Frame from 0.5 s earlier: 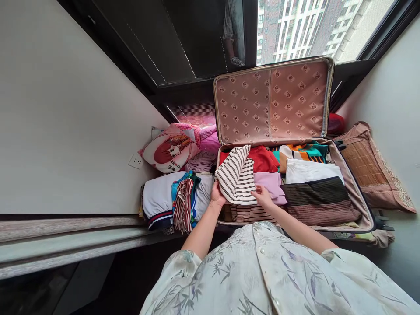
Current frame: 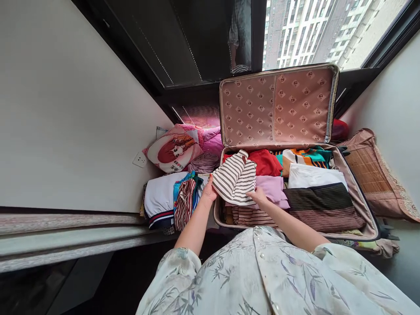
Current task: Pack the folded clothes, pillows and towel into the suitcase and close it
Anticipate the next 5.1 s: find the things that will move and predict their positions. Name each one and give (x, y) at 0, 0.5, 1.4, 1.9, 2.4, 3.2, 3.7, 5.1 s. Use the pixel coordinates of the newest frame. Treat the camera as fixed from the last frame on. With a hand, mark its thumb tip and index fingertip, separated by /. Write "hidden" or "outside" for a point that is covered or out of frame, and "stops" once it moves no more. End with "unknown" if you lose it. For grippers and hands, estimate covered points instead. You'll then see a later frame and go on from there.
brown and white striped shirt: (235, 179) (237, 165) (252, 198) (252, 199) (252, 198) (247, 194) stops
left hand: (213, 173)/(217, 174) (212, 165)/(212, 161) (230, 207)/(224, 192) (230, 186)/(230, 185) (229, 186)/(229, 186) (250, 205)/(242, 187) (219, 199)/(208, 188) (173, 221)/(184, 210)

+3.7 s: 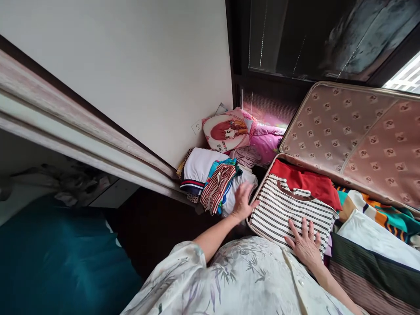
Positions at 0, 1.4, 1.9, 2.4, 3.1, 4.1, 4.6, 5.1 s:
red and white striped shirt: (217, 186) (223, 183) (246, 188) (344, 223) (341, 227) (342, 231) (351, 234) (349, 232)
left hand: (257, 201)/(250, 185) (210, 197)/(221, 192) (237, 219)/(254, 214) (347, 266)/(367, 260) (345, 234)/(349, 216) (316, 253)/(323, 248) (329, 250)/(333, 235) (349, 274)/(351, 271)
right hand: (288, 236)/(290, 222) (222, 177)/(218, 185) unknown

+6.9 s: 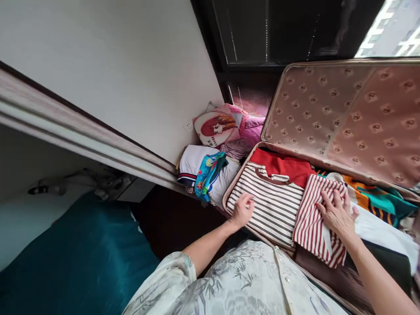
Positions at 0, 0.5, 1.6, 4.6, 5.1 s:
blue floral garment: (208, 173) (208, 172) (207, 175) (258, 187) (274, 206)
left hand: (251, 203)/(255, 199) (203, 175)/(202, 176) (201, 182)/(201, 181) (242, 194)/(241, 198) (252, 193)/(255, 190)
right hand: (321, 202)/(324, 190) (297, 209)/(305, 201) (264, 217)/(267, 211) (279, 185)/(277, 188) (301, 217)/(306, 214)

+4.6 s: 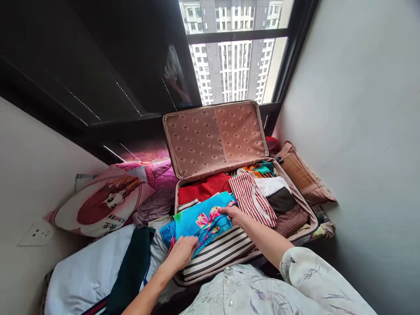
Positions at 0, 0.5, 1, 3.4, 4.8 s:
blue floral garment: (202, 223) (220, 226) (280, 197) (284, 201) (284, 201)
dark green garment: (133, 267) (133, 267) (133, 267) (139, 263) (177, 252)
left hand: (193, 245)/(195, 250) (201, 234)/(202, 227) (265, 159)/(262, 159) (137, 287)/(135, 286) (150, 251)/(159, 243)
right hand: (217, 205)/(218, 208) (241, 215)/(242, 209) (285, 206)/(284, 204) (246, 229)/(248, 217) (197, 242)/(195, 233)

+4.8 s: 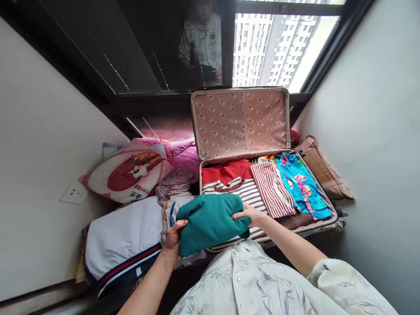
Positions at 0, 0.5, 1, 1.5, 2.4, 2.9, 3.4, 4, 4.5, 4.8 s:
dark green garment: (211, 222) (287, 164) (277, 163) (280, 165) stops
white garment with blue trim: (176, 210) (176, 210) (176, 210) (176, 210) (183, 224) (179, 219) (206, 196) (233, 172) stops
plain white folded cloth: hidden hidden hidden hidden hidden (187, 238) (187, 238) (187, 238) (191, 225) (187, 228)
left hand: (186, 218)/(190, 213) (272, 161)/(269, 160) (274, 178)/(271, 164) (277, 185)/(274, 173) (197, 223)/(188, 213) (179, 222)/(178, 216) unknown
right hand: (234, 215)/(227, 208) (296, 163)/(293, 159) (281, 169)/(281, 163) (287, 174)/(288, 165) (231, 220)/(230, 211) (233, 221)/(232, 214) (239, 218)/(236, 211) (263, 221)/(260, 214) (234, 213)/(228, 208) (194, 211)/(188, 209)

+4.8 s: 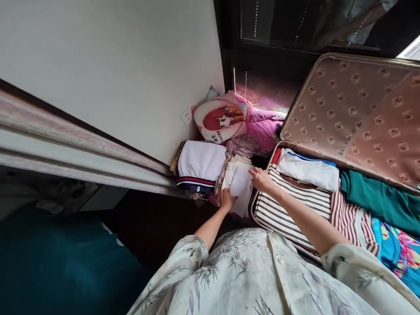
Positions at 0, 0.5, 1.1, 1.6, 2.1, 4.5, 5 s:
plain white folded cloth: (241, 186) (240, 194) (270, 199) (310, 199) (302, 194) stops
cream folded garment: (230, 172) (230, 172) (230, 172) (230, 172) (230, 172) (235, 191) (405, 232)
left hand: (236, 197)/(230, 191) (235, 200)/(237, 195) (244, 184)/(239, 176) (288, 191)/(288, 172) (273, 204)/(274, 193) unknown
right hand: (254, 179)/(249, 173) (243, 179)/(239, 181) (287, 197)/(287, 192) (313, 196)/(321, 182) (295, 207)/(298, 195) (250, 207)/(250, 208) outside/(416, 247)

